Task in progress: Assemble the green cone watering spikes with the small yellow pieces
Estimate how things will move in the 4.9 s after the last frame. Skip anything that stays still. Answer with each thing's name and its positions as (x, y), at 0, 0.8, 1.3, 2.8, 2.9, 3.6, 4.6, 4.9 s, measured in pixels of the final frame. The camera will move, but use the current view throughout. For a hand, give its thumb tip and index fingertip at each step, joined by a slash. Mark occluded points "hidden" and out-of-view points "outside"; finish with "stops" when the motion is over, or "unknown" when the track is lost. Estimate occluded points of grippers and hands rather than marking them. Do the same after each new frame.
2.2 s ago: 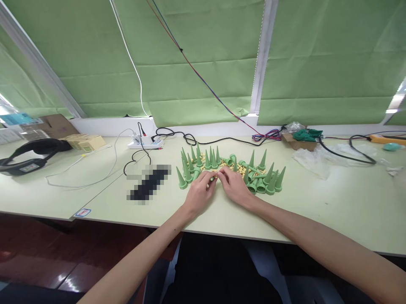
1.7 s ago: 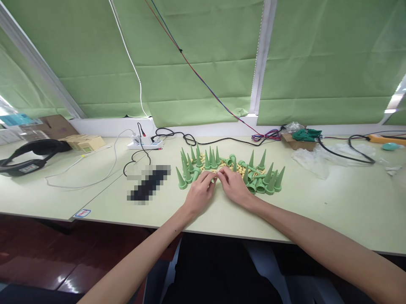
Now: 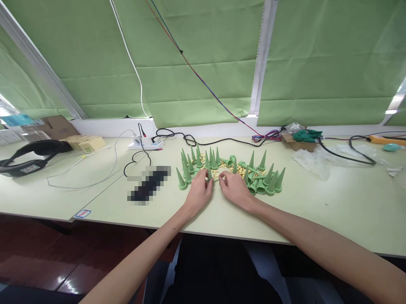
green cone spike with yellow valve: (209, 175) (207, 169) (188, 133) (197, 149) stops
green cone spike: (194, 174) (194, 174) (194, 174) (194, 174) (194, 174) (194, 174) (205, 178) (208, 176)
left hand: (211, 179)/(212, 176) (211, 174)/(208, 179) (194, 137)/(193, 139) (197, 146)/(195, 143) (195, 147)/(194, 143) (190, 155)/(194, 156) (205, 166)/(209, 167) (212, 169)/(211, 167)
right hand: (221, 178)/(219, 179) (217, 174)/(220, 184) (214, 179)/(223, 190) (214, 180)/(222, 191) (214, 180)/(222, 191) (214, 180)/(220, 193) (217, 181)/(213, 174) (214, 182)/(212, 172)

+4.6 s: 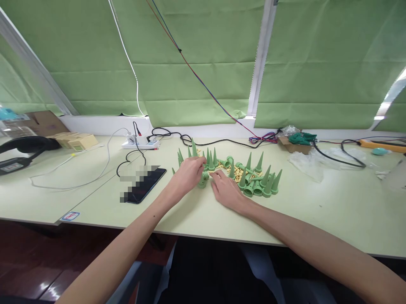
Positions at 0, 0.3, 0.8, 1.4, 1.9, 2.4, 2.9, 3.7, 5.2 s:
left hand: (202, 167)/(206, 168) (209, 171)/(208, 169) (210, 176)/(204, 184) (208, 175)/(205, 182) (208, 175)/(205, 183) (206, 174)/(205, 181) (206, 173)/(205, 181) (208, 174)/(204, 186) (207, 175)/(210, 174)
right hand: (213, 182)/(210, 175) (211, 183)/(209, 173) (212, 182)/(210, 175) (215, 180)/(213, 183) (221, 183)/(212, 183) (215, 184)/(214, 184) (215, 178)/(213, 180) (213, 178)/(212, 179) (214, 176)/(217, 186)

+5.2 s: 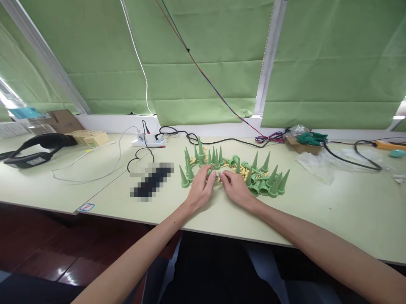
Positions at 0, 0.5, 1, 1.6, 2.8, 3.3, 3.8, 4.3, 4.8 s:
green cone spike: (211, 174) (213, 177) (216, 177) (212, 174) (215, 176) (218, 179) (218, 169) (216, 176) (218, 169)
left hand: (213, 173)/(215, 171) (211, 169)/(213, 182) (217, 173)/(215, 180) (208, 165)/(213, 184) (212, 168)/(213, 185) (218, 174)/(216, 178) (215, 172)/(215, 171) (213, 170)/(213, 183) (219, 176)/(218, 170)
right hand: (220, 173)/(223, 184) (221, 172)/(221, 179) (225, 168)/(226, 182) (220, 172)/(219, 179) (222, 170)/(221, 179) (224, 169)/(228, 181) (225, 167)/(226, 178) (222, 171)/(224, 181) (224, 169)/(227, 181)

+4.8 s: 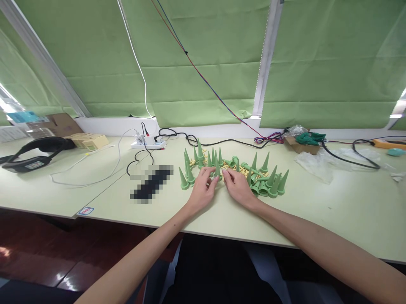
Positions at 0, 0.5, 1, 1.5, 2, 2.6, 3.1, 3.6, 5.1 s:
green cone spike: (218, 171) (215, 175) (219, 181) (216, 170) (212, 175) (213, 176) (217, 173) (212, 175) (219, 183)
left hand: (218, 177)/(218, 171) (212, 170)/(214, 185) (218, 176)/(219, 177) (214, 172)/(214, 174) (206, 166)/(214, 184) (211, 172)/(217, 182) (215, 176)/(221, 172) (209, 169)/(212, 188) (220, 176)/(219, 183)
right hand: (223, 170)/(227, 182) (221, 172)/(221, 181) (223, 171)/(227, 183) (224, 170)/(224, 178) (220, 175)/(215, 176) (221, 175)/(220, 182) (220, 172)/(226, 184) (220, 176)/(221, 183) (222, 171)/(227, 183)

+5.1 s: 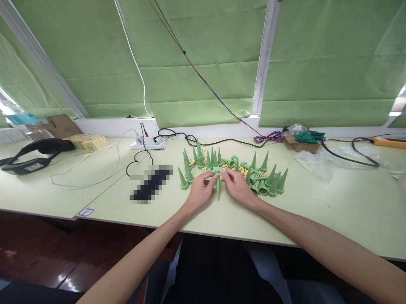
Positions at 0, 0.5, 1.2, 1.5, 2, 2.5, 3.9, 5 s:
green cone spike: (218, 182) (216, 185) (215, 185) (217, 175) (211, 173) (212, 175) stops
left hand: (219, 176)/(219, 183) (220, 175)/(220, 183) (218, 174)/(218, 186) (219, 178)/(217, 174) (214, 177)/(212, 180) (211, 181)/(211, 172) (206, 182)/(211, 173) (205, 184)/(210, 175)
right hand: (221, 171)/(226, 183) (216, 175)/(223, 185) (218, 173)/(226, 184) (223, 168)/(227, 184) (221, 171)/(225, 185) (227, 178)/(221, 168) (222, 180)/(217, 177) (222, 181)/(217, 178)

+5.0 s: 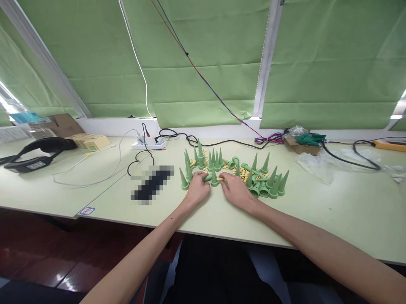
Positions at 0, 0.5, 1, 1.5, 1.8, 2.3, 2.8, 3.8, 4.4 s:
small yellow piece: hidden hidden hidden (210, 160) (217, 163) (225, 168) (223, 169) (221, 172) (217, 174)
left hand: (205, 184)/(211, 176) (206, 183)/(211, 177) (206, 183)/(211, 173) (208, 176)/(213, 161) (213, 182)/(222, 164) (219, 187)/(229, 170) (218, 178)/(209, 163) (210, 171)/(211, 173) (213, 172)/(214, 174)
right hand: (223, 182)/(218, 178) (223, 182)/(218, 179) (223, 182)/(218, 178) (222, 182)/(217, 175) (223, 174)/(221, 166) (225, 172)/(222, 169) (225, 172)/(221, 169) (222, 174)/(220, 176) (220, 176)/(217, 178)

